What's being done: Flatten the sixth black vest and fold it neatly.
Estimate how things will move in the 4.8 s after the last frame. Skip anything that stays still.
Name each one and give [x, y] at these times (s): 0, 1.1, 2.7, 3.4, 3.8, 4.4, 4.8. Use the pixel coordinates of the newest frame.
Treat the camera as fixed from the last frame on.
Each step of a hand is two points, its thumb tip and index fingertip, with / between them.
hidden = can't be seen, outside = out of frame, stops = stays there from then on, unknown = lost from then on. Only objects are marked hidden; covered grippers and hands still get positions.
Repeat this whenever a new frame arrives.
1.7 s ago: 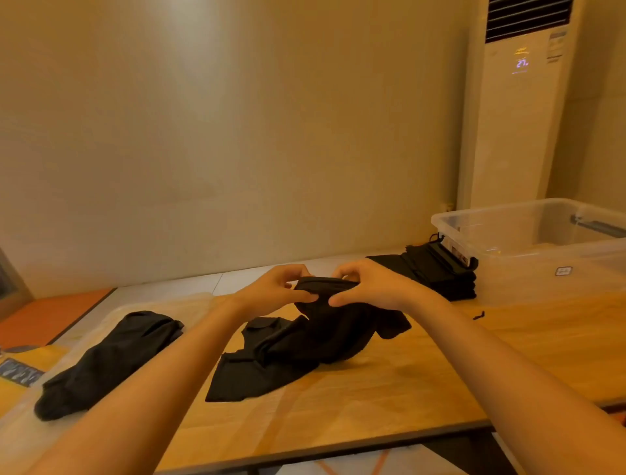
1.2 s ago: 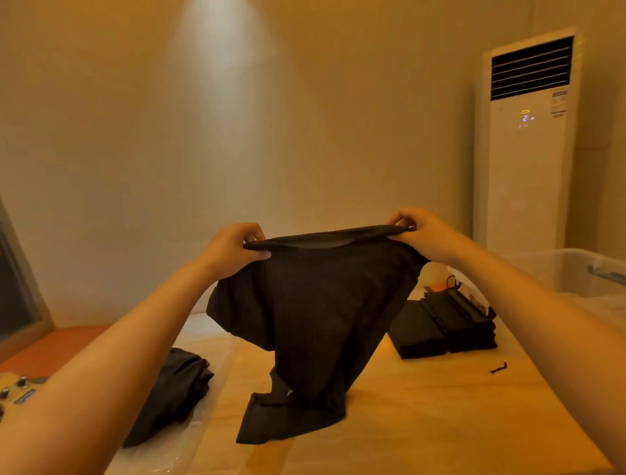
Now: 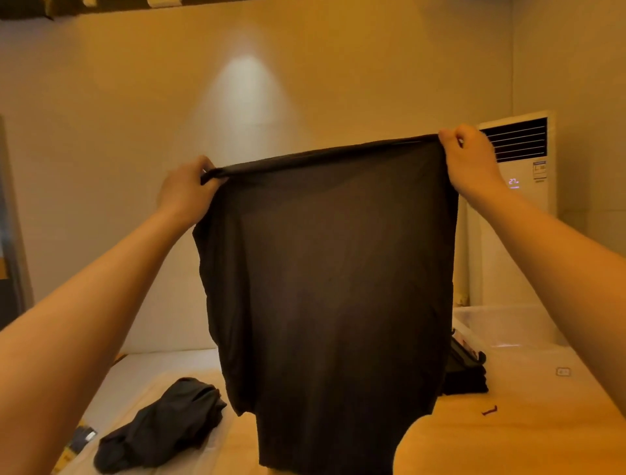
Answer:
black vest: [331, 309] [321, 272] [303, 431] [311, 429] [317, 437] [321, 442] [324, 448]
left hand: [223, 172]/[216, 178] [250, 237]/[250, 241] [291, 460]/[301, 448] [219, 468]/[228, 470] outside/[234, 444] outside outside
right hand: [443, 128]/[447, 151] [400, 213]/[394, 225] [323, 404]/[314, 388] [408, 431]/[399, 414] [442, 425]/[441, 417] outside/[435, 468] outside

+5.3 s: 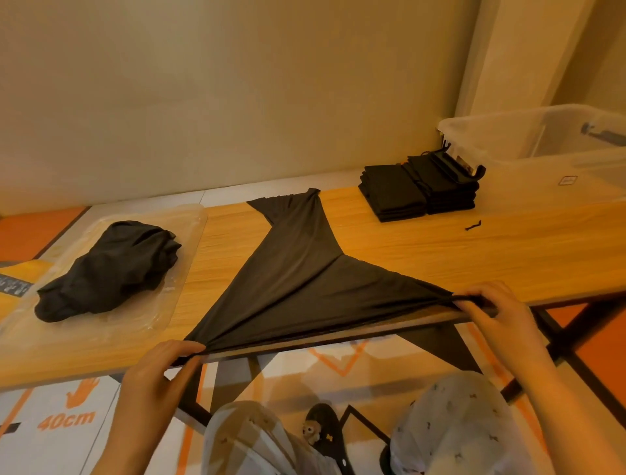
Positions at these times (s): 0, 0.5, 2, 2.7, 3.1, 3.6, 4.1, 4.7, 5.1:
black vest: [308, 282] [325, 208] [272, 117] [255, 65] [278, 187] [279, 245] [289, 275] [291, 283] [294, 288]
left hand: [197, 370]/[208, 349] [160, 222]/[170, 205] outside outside [128, 184]/[137, 174] [144, 317]/[155, 298] [148, 374]/[161, 366] [134, 392]/[138, 367] [111, 385]/[126, 363]
right hand: [455, 301]/[451, 296] [455, 152]/[446, 151] outside outside [402, 112]/[398, 112] [440, 240]/[426, 235] [464, 313]/[437, 300] [460, 333]/[447, 310] [479, 315]/[457, 307]

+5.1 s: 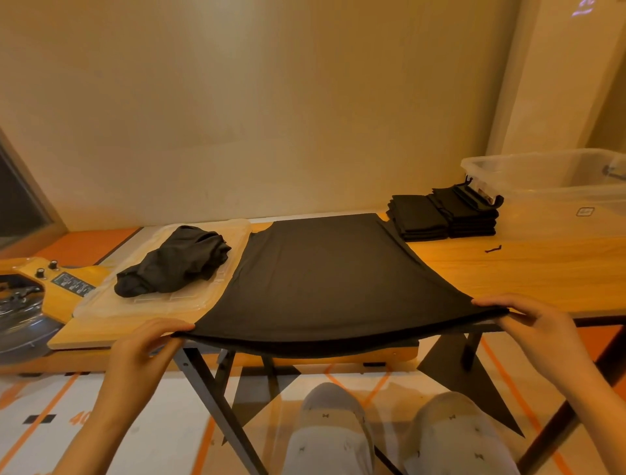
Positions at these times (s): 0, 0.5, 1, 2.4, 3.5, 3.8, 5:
black vest: [328, 276] [326, 257] [333, 302] [343, 277] [336, 256] [340, 261] [342, 287]
left hand: [175, 342]/[191, 323] [163, 286]/[167, 272] [130, 321]/[139, 313] [260, 218]/[256, 220] [308, 295]/[302, 272] [287, 303]/[273, 277] [222, 357]/[243, 317]
right hand: [492, 315]/[469, 300] [502, 241]/[491, 231] [565, 270]/[533, 257] [416, 202]/[419, 197] [367, 285]/[360, 265] [414, 291]/[427, 264] [458, 344]/[430, 305]

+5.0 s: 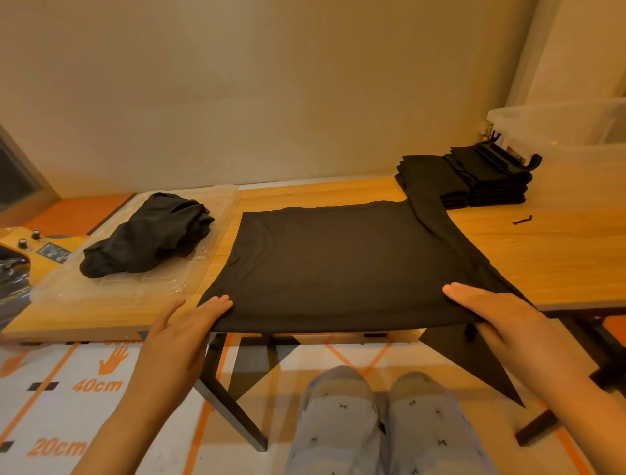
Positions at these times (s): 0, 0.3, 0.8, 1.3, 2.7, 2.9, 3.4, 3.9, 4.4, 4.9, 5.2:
black vest: [342, 266] [336, 245] [277, 160] [343, 197] [335, 247] [324, 248] [325, 250] [331, 258] [331, 264] [334, 246] [337, 246]
left hand: [203, 346]/[225, 301] [189, 280]/[196, 274] [58, 6]/[76, 8] [324, 105]/[326, 104] [299, 267]/[285, 239] [284, 269]/[270, 241] [293, 282]/[278, 248] [299, 237]/[297, 217] [318, 206]/[317, 188] [314, 201]/[308, 186] [300, 200]/[290, 186]
right hand: [478, 334]/[448, 288] [489, 282]/[468, 255] [395, 4]/[377, 29] [432, 213]/[424, 217] [371, 256]/[382, 229] [354, 258]/[364, 230] [368, 270]/[384, 241] [355, 229]/[356, 210] [327, 210]/[323, 193] [344, 199]/[347, 183] [356, 195]/[364, 179]

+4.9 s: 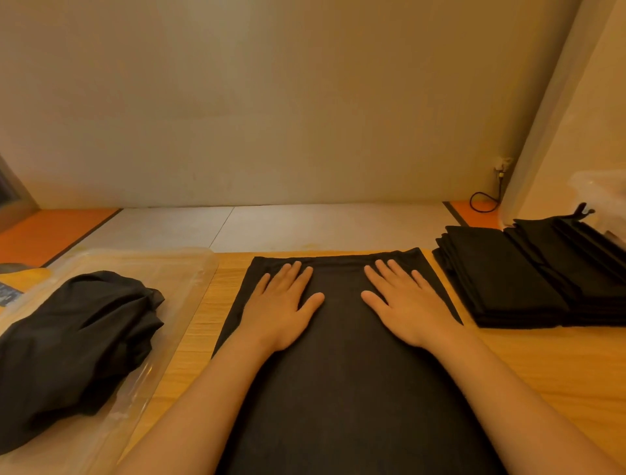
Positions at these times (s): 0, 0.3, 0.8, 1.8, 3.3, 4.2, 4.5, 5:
black vest: [344, 362] [349, 359] [341, 382] [344, 376] [337, 454] outside outside outside
left hand: [319, 290]/[310, 260] [298, 284]/[285, 257] [290, 298]/[278, 270] [287, 269]/[276, 240] outside outside outside outside
right hand: [363, 288]/[366, 259] [380, 282]/[389, 254] [377, 295]/[387, 266] [380, 259]/[384, 231] outside outside outside outside

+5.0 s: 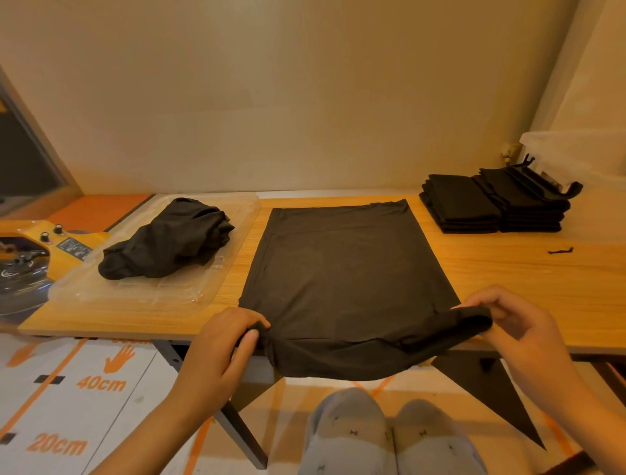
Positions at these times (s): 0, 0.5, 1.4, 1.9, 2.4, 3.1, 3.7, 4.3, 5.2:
black vest: [344, 289] [346, 289] [344, 242] [341, 245] [341, 245] [339, 233] [353, 267] [348, 274] [348, 272]
left hand: [257, 327]/[271, 327] [267, 355]/[264, 331] [265, 221]/[271, 223] [274, 204]/[271, 210] [283, 202]/[276, 208] [325, 238]/[308, 217] [322, 278]/[308, 243] [330, 245]/[325, 225] [310, 241]/[303, 216]
right hand: [460, 320]/[455, 320] [459, 317]/[458, 323] [423, 188]/[418, 200] [415, 207]/[410, 198] [407, 203]/[396, 200] [346, 243]/[359, 217] [386, 290]/[425, 258] [361, 247]/[373, 226] [390, 236]/[400, 211]

